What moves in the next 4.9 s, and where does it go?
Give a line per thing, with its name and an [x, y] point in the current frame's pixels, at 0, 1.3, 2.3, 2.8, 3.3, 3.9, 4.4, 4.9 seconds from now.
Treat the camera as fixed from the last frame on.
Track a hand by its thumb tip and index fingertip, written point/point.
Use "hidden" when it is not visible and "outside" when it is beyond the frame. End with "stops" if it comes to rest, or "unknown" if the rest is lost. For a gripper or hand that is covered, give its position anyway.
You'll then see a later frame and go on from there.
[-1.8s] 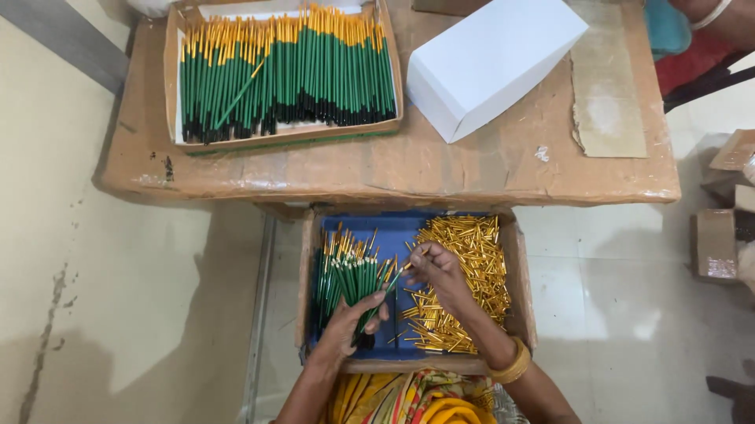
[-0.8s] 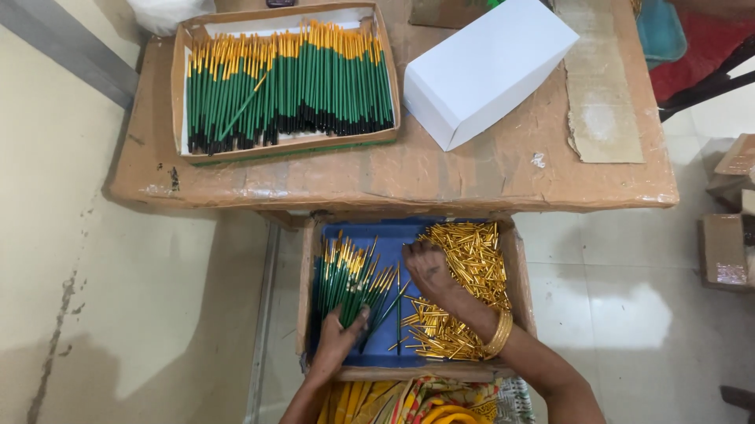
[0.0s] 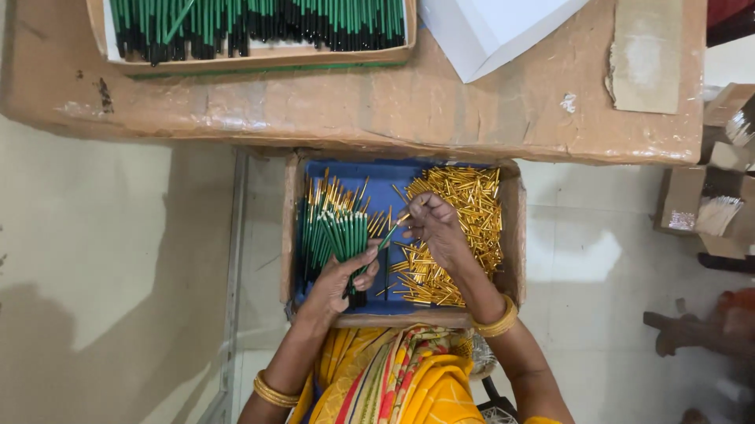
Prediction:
bunch of green brush handles: [349, 245] [341, 253] [346, 242] [366, 261] [338, 249] [360, 257] [335, 256] [343, 250]
left hand: [370, 251]/[379, 242] [366, 261]/[371, 253] [373, 255]/[375, 239] [371, 268]/[359, 245] [361, 257]/[363, 258] [378, 263]/[380, 252] [350, 261]/[354, 253] [371, 260]/[375, 250]
right hand: [415, 205]/[412, 209] [394, 222]/[393, 226] [413, 204]/[410, 203] [404, 220]/[400, 223] [414, 180]/[416, 173] [400, 222]/[399, 227] [405, 191]/[405, 186] [396, 220]/[397, 224]

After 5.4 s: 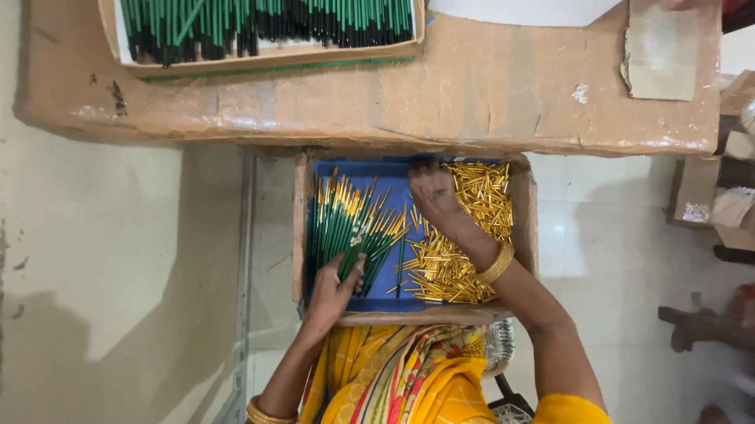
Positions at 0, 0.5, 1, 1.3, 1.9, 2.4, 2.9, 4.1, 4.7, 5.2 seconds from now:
bunch of green brush handles: [350, 258] [352, 241] [375, 259] [349, 257] [350, 240] [354, 257] [347, 243] [348, 244] [357, 255] [400, 248]
left hand: [363, 264]/[364, 255] [376, 250]/[382, 243] [378, 264]/[379, 249] [361, 261]/[359, 253] [376, 248]/[382, 239] [363, 258]/[357, 244] [369, 252]/[374, 239] [371, 252]/[377, 239] [379, 259]/[382, 249] [393, 263]/[399, 239]
right hand: [422, 184]/[419, 176] [415, 203]/[412, 207] [407, 219]/[406, 224] [409, 198]/[412, 187] [413, 204]/[411, 206] [416, 192]/[418, 194] [412, 190]/[415, 188] [411, 202]/[410, 203] [405, 224]/[405, 228] [424, 194]/[420, 185]

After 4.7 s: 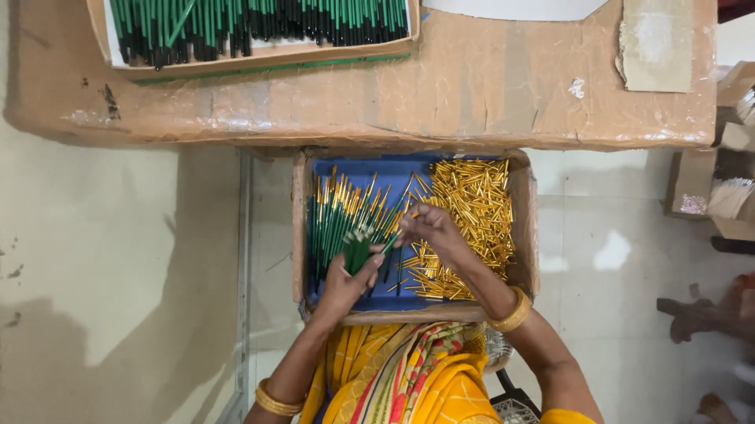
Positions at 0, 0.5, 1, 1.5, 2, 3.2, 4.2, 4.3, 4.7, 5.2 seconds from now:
bunch of green brush handles: [356, 253] [399, 245] [352, 243] [355, 242] [345, 254] [346, 256] [366, 259] [351, 255] [343, 247] [350, 253]
left hand: [378, 256]/[381, 247] [392, 260]/[398, 236] [375, 248]/[384, 239] [384, 252]/[390, 247] [353, 260]/[357, 250] [356, 265]/[358, 258] [362, 272]/[361, 248] [345, 272]/[338, 248] [364, 258]/[364, 249] [371, 262]/[377, 255]
right hand: [404, 221]/[403, 225] [422, 191]/[418, 182] [414, 203]/[415, 201] [416, 210]/[419, 212] [407, 190]/[396, 179] [417, 206]/[414, 193] [397, 216]/[396, 216] [418, 193]/[417, 186] [414, 194]/[415, 192] [403, 221]/[399, 224]

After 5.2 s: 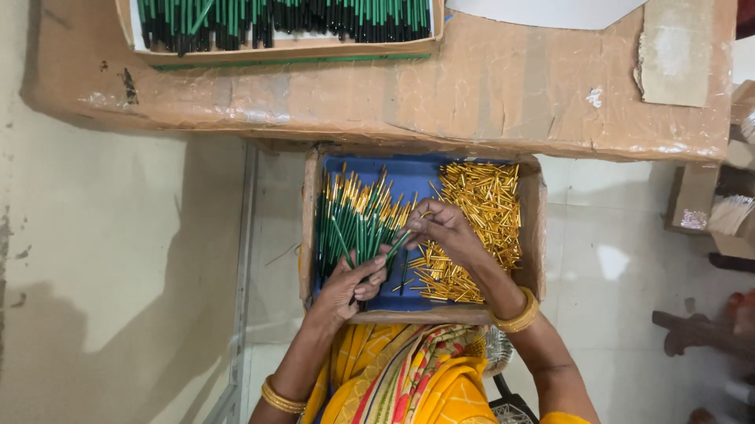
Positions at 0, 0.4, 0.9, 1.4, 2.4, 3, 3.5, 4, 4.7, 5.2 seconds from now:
bunch of green brush handles: [359, 250] [360, 256] [343, 252] [361, 247] [349, 241] [358, 249] [345, 247] [357, 246] [343, 253] [345, 246]
left hand: [380, 259]/[386, 252] [354, 263]/[355, 243] [355, 260]/[361, 252] [383, 252]/[391, 242] [358, 251]/[364, 245] [381, 254]/[384, 245] [355, 256]/[359, 251] [375, 253]/[385, 242] [349, 266]/[353, 251] [362, 257]/[359, 236]
right hand: [414, 220]/[409, 222] [413, 225]/[422, 222] [436, 193]/[435, 183] [425, 210]/[422, 207] [423, 175]/[424, 171] [412, 211]/[413, 214] [410, 179]/[412, 172] [413, 207]/[411, 208] [432, 185]/[428, 176] [425, 180]/[427, 175]

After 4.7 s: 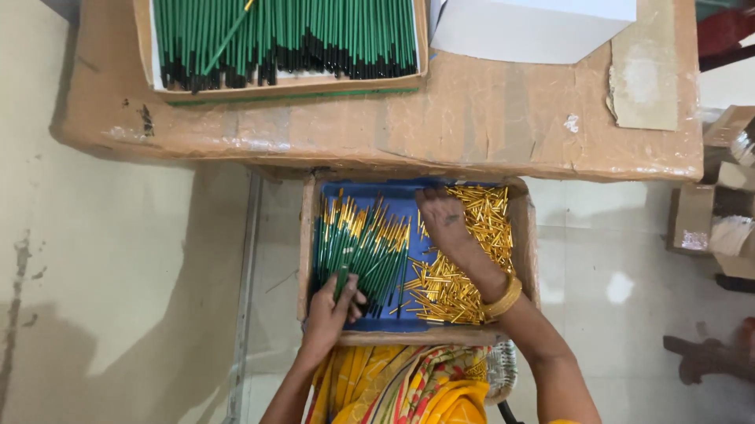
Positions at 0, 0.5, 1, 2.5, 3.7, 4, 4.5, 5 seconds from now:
bunch of green brush handles: [343, 274] [344, 267] [356, 262] [355, 258] [349, 265] [364, 268] [372, 271] [343, 268]
left hand: [349, 287]/[354, 272] [361, 277]/[359, 257] [375, 274]/[384, 265] [372, 265]/[381, 253] [358, 273]/[364, 264] [383, 271]/[390, 257] [391, 267]/[396, 258] [361, 272]/[361, 264]
right hand: [428, 207]/[424, 199] [420, 202]/[422, 198] [410, 231]/[409, 235] [411, 222]/[408, 223] [429, 203]/[426, 197] [429, 212]/[429, 211] [413, 232]/[414, 236] [405, 210]/[409, 200]

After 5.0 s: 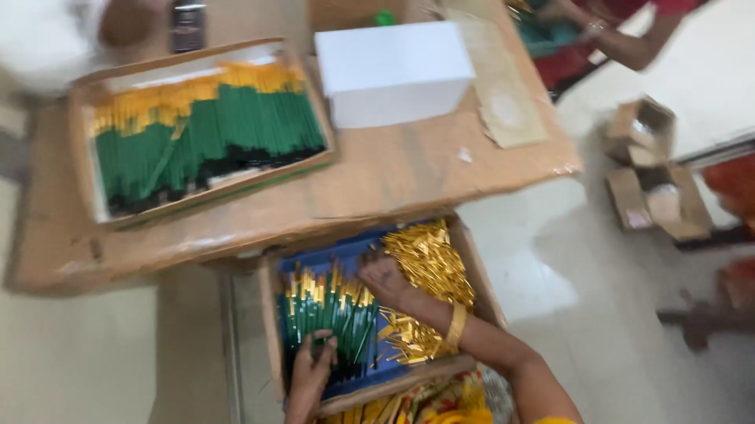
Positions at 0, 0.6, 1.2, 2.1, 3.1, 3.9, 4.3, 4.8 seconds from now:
bunch of green brush handles: [319, 342] hidden hidden [366, 324] hidden hidden hidden hidden
bunch of green paintbrushes with gold tips: [330, 320] [330, 320] [330, 320] [330, 320] [342, 312] [348, 288] [341, 302] [344, 301]
left hand: [336, 340]/[336, 333] [343, 317]/[344, 299] [352, 329]/[352, 318] [358, 333]/[368, 322] [355, 313]/[300, 294] [357, 318]/[336, 299] [342, 304]/[320, 281] [353, 304]/[330, 283]
right hand: [366, 272]/[367, 262] [416, 256]/[415, 257] [331, 313]/[322, 297] [390, 281]/[391, 284] [376, 323]/[374, 308] [343, 319]/[340, 300] [325, 332]/[332, 280] [327, 334]/[330, 280]

